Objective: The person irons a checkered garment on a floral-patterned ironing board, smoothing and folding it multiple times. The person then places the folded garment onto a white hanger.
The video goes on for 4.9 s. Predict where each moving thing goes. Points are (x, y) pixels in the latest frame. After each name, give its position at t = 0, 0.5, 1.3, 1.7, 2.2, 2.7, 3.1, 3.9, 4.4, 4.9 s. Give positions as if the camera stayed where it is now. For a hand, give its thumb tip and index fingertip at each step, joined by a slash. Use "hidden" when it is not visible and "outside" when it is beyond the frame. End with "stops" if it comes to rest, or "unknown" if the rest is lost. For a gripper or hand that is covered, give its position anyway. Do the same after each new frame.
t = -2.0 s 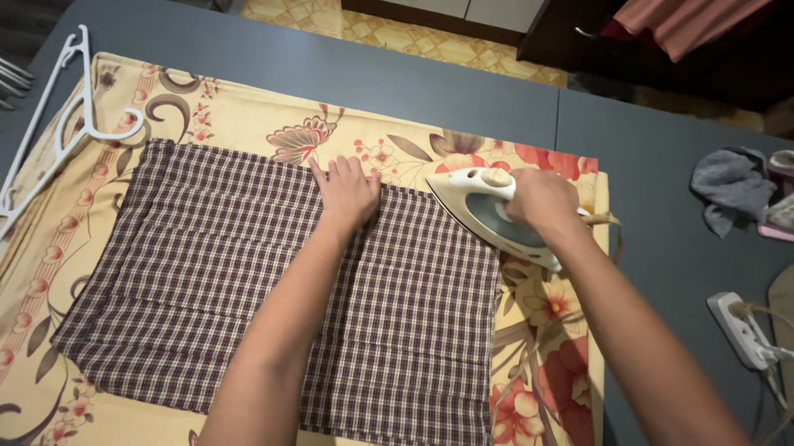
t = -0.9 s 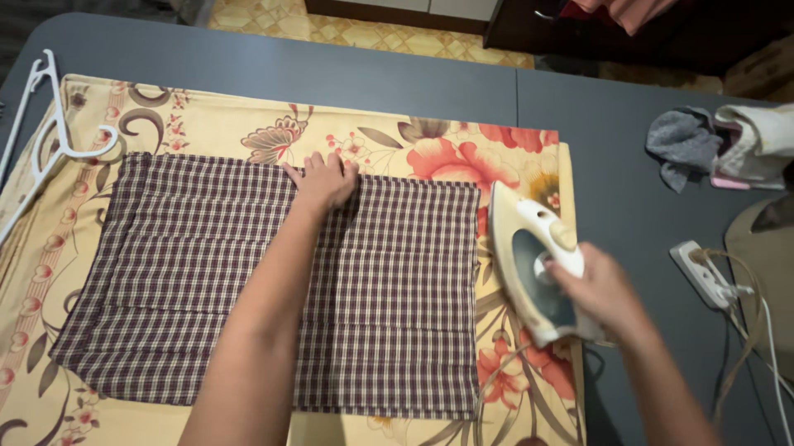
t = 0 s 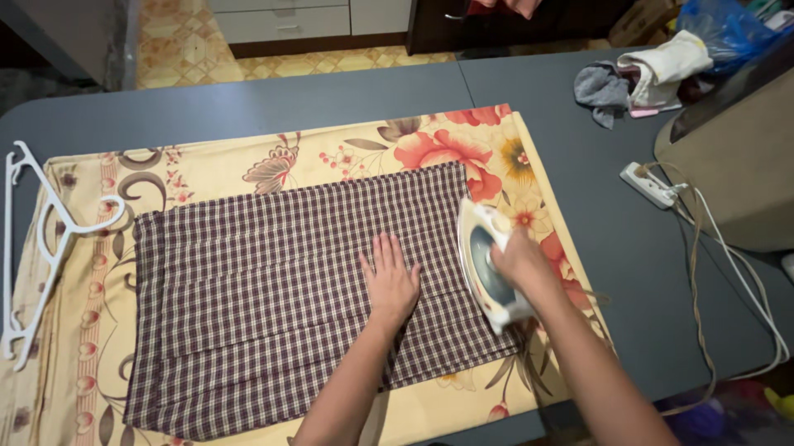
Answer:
white and cream clothes iron: (493, 263) (488, 261) (480, 273) (469, 257) (496, 295) (452, 298) (381, 308) (444, 323) (416, 335) (391, 341)
left hand: (417, 264)/(390, 236) (416, 268)/(392, 240) (361, 280)/(336, 263) (313, 338)/(271, 334) (304, 345)/(270, 341) (276, 378)/(245, 370) (268, 378)/(241, 372) stops
right hand: (493, 249)/(514, 241) (492, 245)/(519, 234) (483, 264)/(487, 250) (468, 244)/(472, 221) (503, 288)/(497, 270) (455, 292)/(446, 276) (375, 298)/(369, 289) (449, 316)/(441, 301) (416, 327)/(412, 317) (391, 335)/(387, 322)

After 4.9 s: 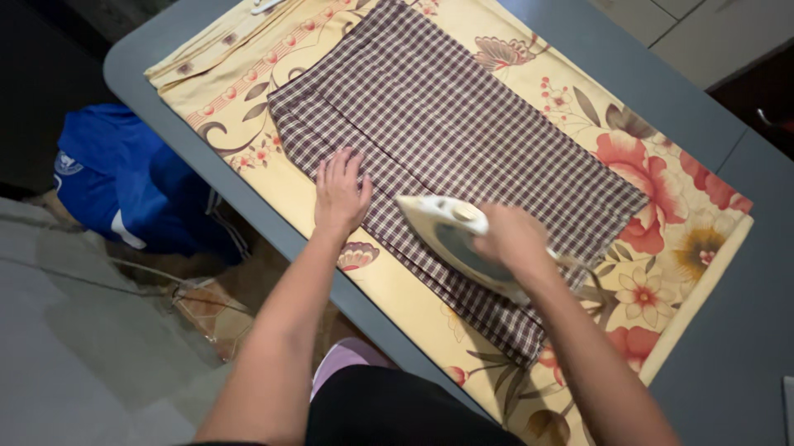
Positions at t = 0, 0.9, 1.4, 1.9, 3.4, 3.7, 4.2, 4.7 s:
white and cream clothes iron: (466, 242) (481, 304) (460, 298) (455, 294) (541, 377) (518, 350) (508, 342) (600, 416)
right hand: (473, 237)/(478, 229) (490, 300)/(491, 286) (470, 295)/(476, 290) (465, 293)/(465, 280) (562, 393)/(559, 367) (533, 367)/(538, 348) (530, 352)/(525, 337) (608, 421)/(624, 396)

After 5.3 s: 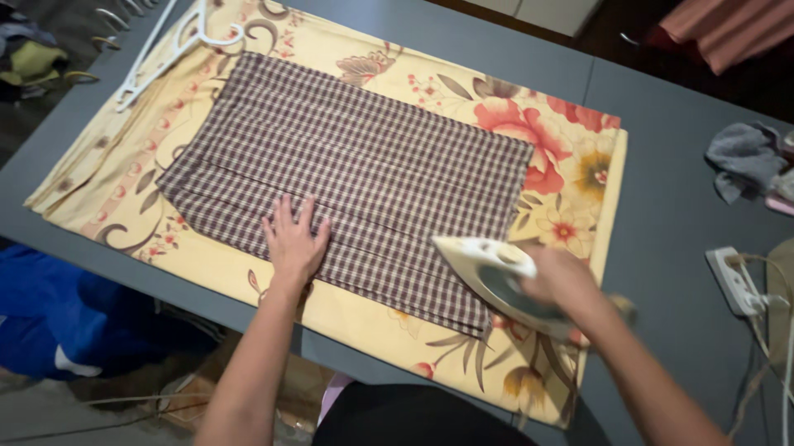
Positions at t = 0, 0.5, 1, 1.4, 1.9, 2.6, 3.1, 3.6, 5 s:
white and cream clothes iron: (504, 280) (388, 219) (444, 236) (325, 185) (303, 178) (307, 211) (268, 199) (270, 199) (406, 202)
left hand: (327, 223)/(309, 198) (311, 198)/(306, 194) (250, 174)/(236, 155) (234, 172)/(230, 152) (228, 170)/(224, 152) (202, 152)/(210, 143) (186, 148)/(207, 143) (189, 147)/(209, 145) (255, 141)/(235, 118)
right hand: (516, 282)/(515, 265) (396, 212)/(393, 200) (450, 232)/(456, 220) (331, 177)/(328, 169) (310, 171)/(311, 162) (313, 205)/(317, 197) (278, 193)/(276, 183) (276, 191)/(275, 181) (410, 197)/(421, 187)

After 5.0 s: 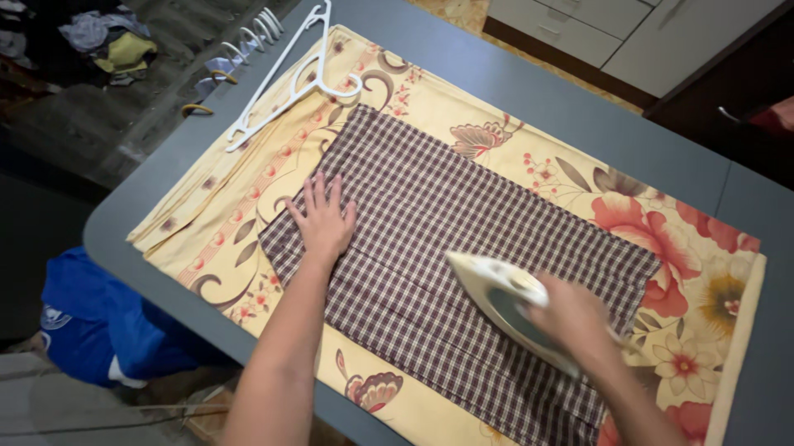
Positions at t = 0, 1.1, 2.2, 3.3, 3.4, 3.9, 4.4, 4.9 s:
white and cream clothes iron: (515, 310) (456, 267) (484, 265) (524, 282) (511, 274) (528, 254) (526, 245) (438, 190)
left hand: (351, 203)/(335, 176) (353, 204)/(335, 175) (348, 201)/(331, 173) (347, 198)/(328, 171) (346, 198)/(326, 171) (358, 190)/(342, 161) (359, 189)/(333, 159) (361, 188)/(341, 158)
right hand: (522, 307)/(533, 295) (458, 258)/(464, 244) (493, 267)/(493, 251) (534, 282)/(538, 266) (522, 272)/(522, 261) (544, 251)/(543, 234) (538, 237)/(536, 220) (451, 184)/(450, 175)

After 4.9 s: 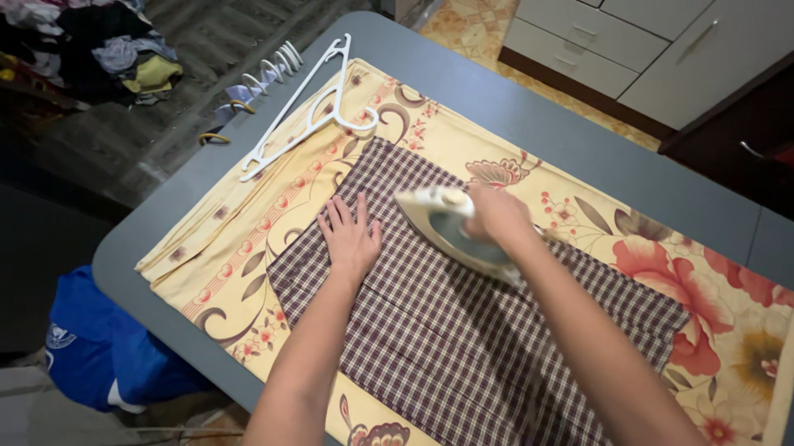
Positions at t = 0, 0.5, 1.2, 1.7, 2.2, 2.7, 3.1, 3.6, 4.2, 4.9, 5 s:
white and cream clothes iron: (459, 230) (446, 223) (534, 273) (532, 275) (587, 299) (657, 343) (710, 378) (697, 343) (697, 348) (743, 347) (700, 336)
left hand: (378, 223)/(359, 192) (380, 221)/(360, 191) (374, 223)/(354, 193) (372, 223)/(354, 195) (441, 225)/(418, 196) (519, 260)/(512, 228) (566, 270)/(570, 240) (570, 260)/(566, 236) (599, 257)/(585, 251) (614, 256)/(613, 247) (557, 228)/(557, 213)
right hand: (473, 225)/(472, 215) (458, 214)/(456, 200) (545, 268)/(546, 259) (546, 278)/(546, 259) (602, 304)/(608, 285) (672, 349)/(673, 328) (732, 377)/(738, 362) (724, 344)/(730, 330) (715, 351)/(723, 336) (771, 356)/(779, 335) (729, 338)/(724, 308)

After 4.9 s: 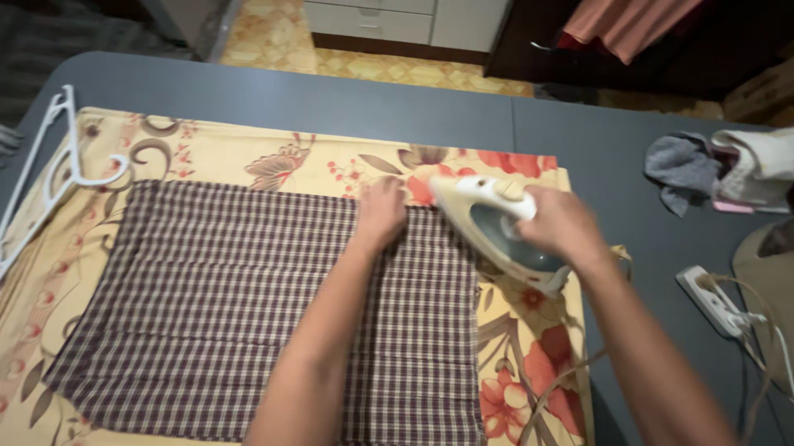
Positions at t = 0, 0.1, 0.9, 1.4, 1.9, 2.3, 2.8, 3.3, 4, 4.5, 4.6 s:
white and cream clothes iron: (502, 229) (465, 238) (383, 203) (363, 200) (386, 206) (482, 224) (513, 249) (520, 408) outside outside outside
left hand: (402, 196)/(401, 187) (346, 193)/(343, 179) (211, 206)/(201, 180) (212, 207)/(203, 182) (219, 199)/(212, 177) (218, 207)/(205, 177) (366, 215)/(349, 185) (395, 369)/(382, 323) (399, 364)/(387, 322) stops
right hand: (518, 227)/(522, 206) (481, 229)/(474, 204) (387, 197)/(380, 172) (367, 193)/(369, 181) (398, 192)/(403, 182) (494, 214)/(498, 196) (531, 242)/(536, 223) (526, 399)/(546, 379) outside/(517, 419) outside/(531, 422) (542, 442)/(556, 413)

